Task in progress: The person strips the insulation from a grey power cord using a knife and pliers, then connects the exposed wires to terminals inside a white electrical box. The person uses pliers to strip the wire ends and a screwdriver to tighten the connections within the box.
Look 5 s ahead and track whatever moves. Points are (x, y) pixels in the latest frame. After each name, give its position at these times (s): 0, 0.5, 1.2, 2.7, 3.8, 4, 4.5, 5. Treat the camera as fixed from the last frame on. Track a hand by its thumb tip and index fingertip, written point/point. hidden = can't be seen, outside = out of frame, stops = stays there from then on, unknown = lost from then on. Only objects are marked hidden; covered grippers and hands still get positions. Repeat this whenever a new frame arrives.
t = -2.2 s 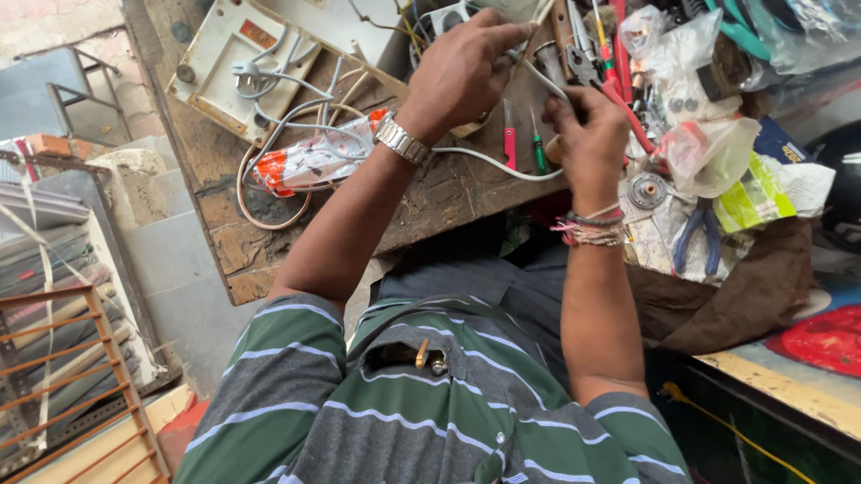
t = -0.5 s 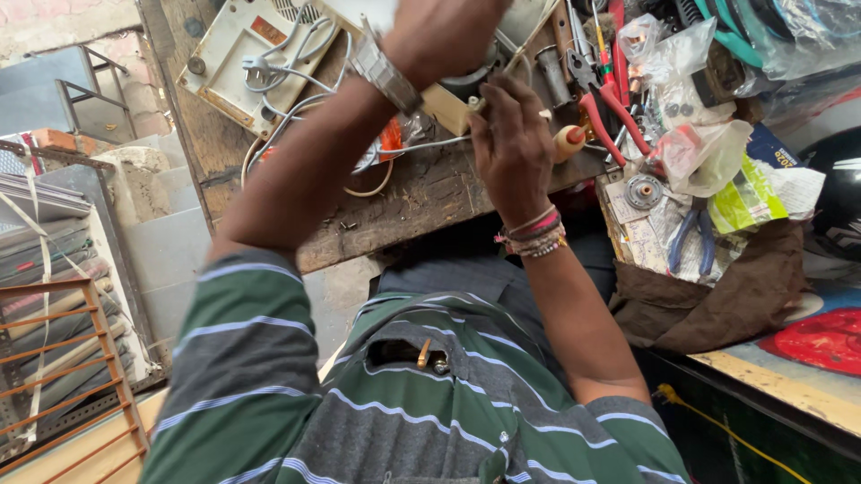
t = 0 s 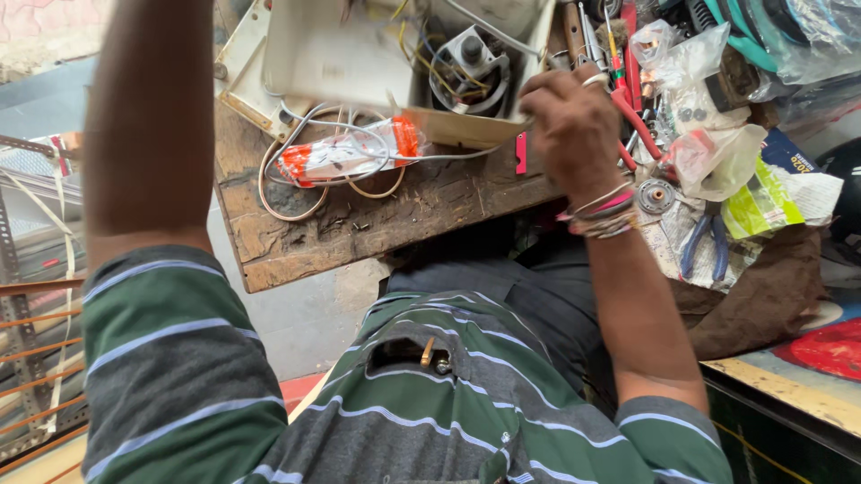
white plastic appliance housing box: (404, 54) (400, 79) (403, 67) stops
grey power cord: (493, 57) (439, 61) (539, 118) (503, 115) (500, 78) (504, 77) (494, 52) (492, 32)
right hand: (535, 104)/(525, 104) (536, 128)/(524, 91) (590, 119)/(582, 110) (559, 117)/(548, 116) (527, 49)/(524, 18) (533, 55)/(540, 7) (522, 29)/(524, 23) (519, 35)/(527, 27)

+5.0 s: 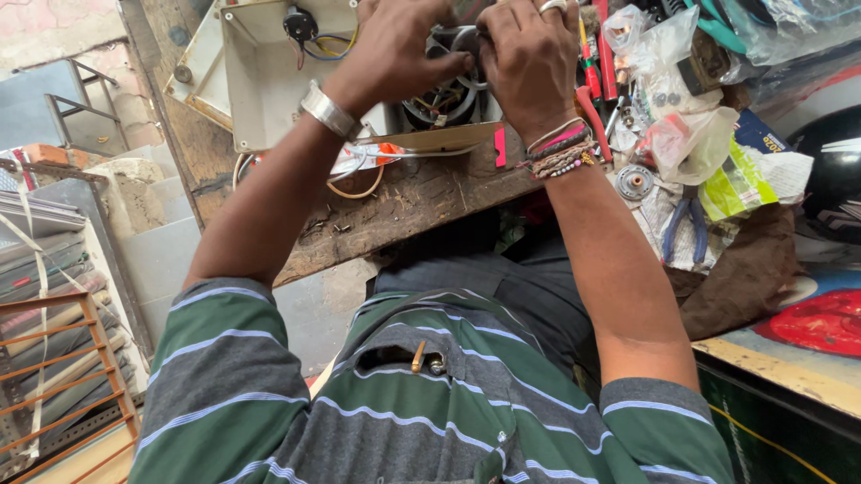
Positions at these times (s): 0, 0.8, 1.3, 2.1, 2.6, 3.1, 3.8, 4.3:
grey power cord: (457, 35) (460, 50) (472, 44) (471, 56) (480, 47) (466, 45) (421, 46) (407, 50)
left hand: (464, 58)/(449, 24) (452, 17)/(459, 22) (454, 29)/(458, 35) (475, 67)/(486, 38) (450, 19)/(440, 31) outside/(420, 30) outside/(297, 31) (276, 41)/(268, 35)
right hand: (484, 37)/(491, 28) (485, 43)/(464, 27) (452, 61)/(475, 43) (487, 37)/(491, 33) (569, 16)/(568, 9) (439, 53)/(459, 32) (474, 47)/(462, 36) (480, 38)/(483, 13)

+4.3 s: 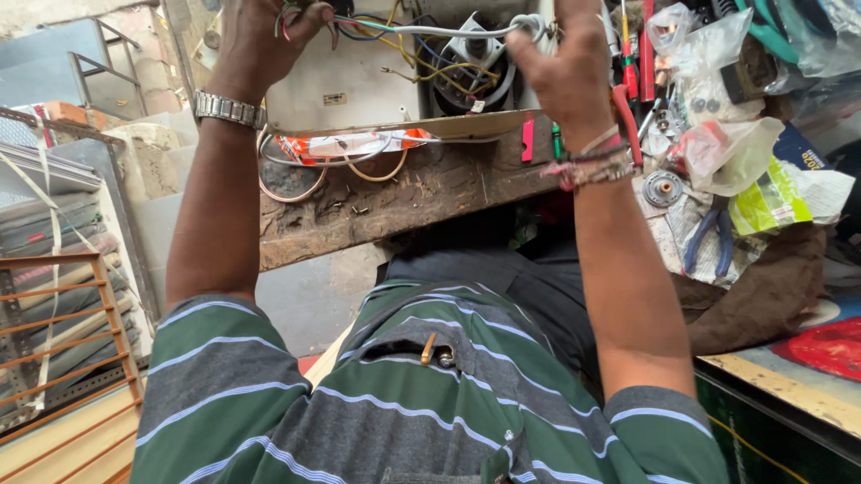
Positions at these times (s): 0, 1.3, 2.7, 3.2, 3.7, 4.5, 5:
white plastic appliance housing box: (401, 60) (404, 65) (475, 98) stops
grey power cord: (451, 31) (454, 21) (518, 38) stops
left hand: (315, 10)/(308, 3) (310, 15)/(295, 13) (496, 251)/(481, 252) (481, 251)/(472, 249) (452, 235)/(460, 207) (436, 241)/(455, 213) (382, 110)/(378, 72)
right hand: (528, 25)/outside (581, 78)/(616, 56) (629, 218)/(633, 205) (619, 233)/(634, 220) (623, 228)/(639, 215) (615, 235)/(628, 225) (581, 195)/(607, 141)

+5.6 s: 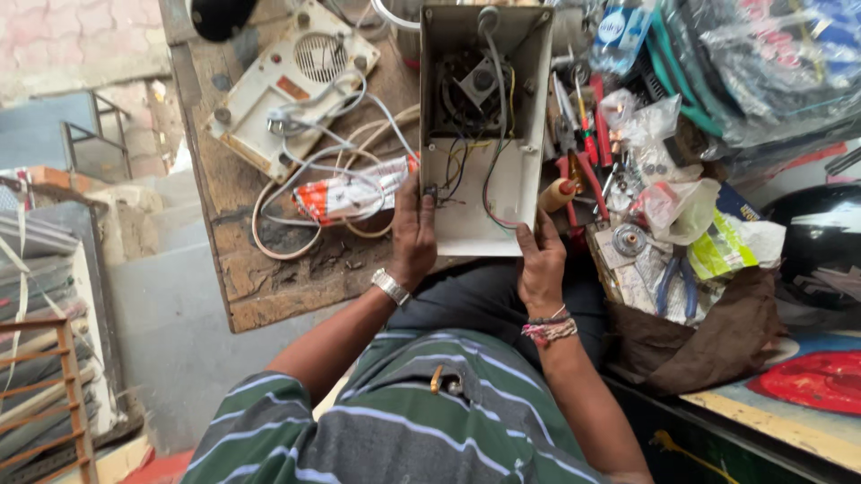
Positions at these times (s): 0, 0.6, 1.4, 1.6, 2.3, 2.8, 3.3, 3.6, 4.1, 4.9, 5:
white plastic appliance housing box: (484, 134) (485, 146) (480, 160) (480, 164) (450, 270) (495, 137) (481, 156) (484, 123) (482, 131) (473, 137) (471, 138)
left hand: (429, 198)/(419, 167) (432, 213)/(424, 181) (433, 239)/(404, 194) (434, 236)/(407, 191) (406, 332)/(393, 291) (442, 230)/(426, 188) (429, 223)/(419, 189) (422, 189)/(425, 175) (424, 194)/(411, 159) (421, 192)/(404, 157) (421, 192)/(404, 156)
right hand: (518, 227)/(529, 201) (517, 253)/(529, 226) (616, 237)/(640, 216) (614, 241)/(641, 215) (606, 238)/(642, 201) (613, 238)/(662, 193) (523, 259)/(535, 238) (543, 257)/(554, 231) (535, 260)/(547, 231) (502, 228)/(509, 219) (505, 226)/(509, 217)

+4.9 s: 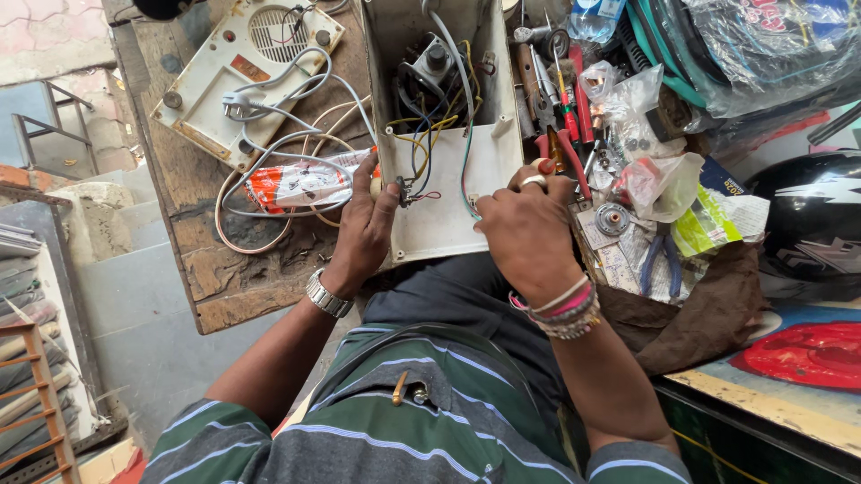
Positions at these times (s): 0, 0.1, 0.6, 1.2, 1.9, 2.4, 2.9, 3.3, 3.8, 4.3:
red-handled pliers: (556, 137) (556, 137) (556, 137) (556, 137) (548, 134) (649, 207) (550, 203) (532, 184) (521, 168) (519, 169)
left hand: (392, 190)/(374, 152) (393, 190)/(373, 151) (395, 188)/(373, 154) (427, 227)/(445, 205) (425, 197)/(425, 180) (449, 197)/(451, 186) (515, 171)/(514, 160) (501, 159)/(496, 153) (489, 134)/(479, 140) (485, 135)/(476, 131)
right hand: (480, 224)/(487, 215) (483, 222)/(487, 212) (482, 198)/(485, 203) (504, 251)/(507, 239) (555, 185)/(568, 172) (612, 271)/(617, 252) (526, 266)/(529, 219) (538, 228)/(537, 195) (524, 227)/(512, 211) (520, 233)/(509, 216)

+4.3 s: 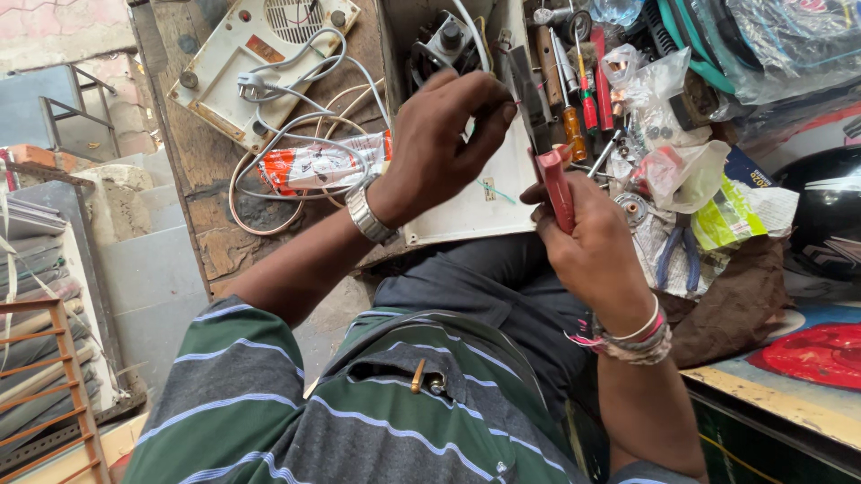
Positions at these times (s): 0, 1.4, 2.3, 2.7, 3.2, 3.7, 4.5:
red-handled pliers: (545, 145) (654, 128) (641, 165) (628, 174) (598, 177) (545, 153) (541, 140)
left hand: (510, 110)/(500, 105) (470, 110)/(467, 75) (513, 192)/(506, 189) (509, 189)/(519, 186) (514, 132)/(514, 123) (493, 129)/(501, 118) (505, 103)/(506, 106)
right hand: (541, 214)/(531, 196) (621, 198)/(615, 163) (604, 231)/(616, 184) (594, 240)/(606, 192) (575, 238)/(585, 191) (538, 215)/(542, 170) (536, 208)/(527, 187)

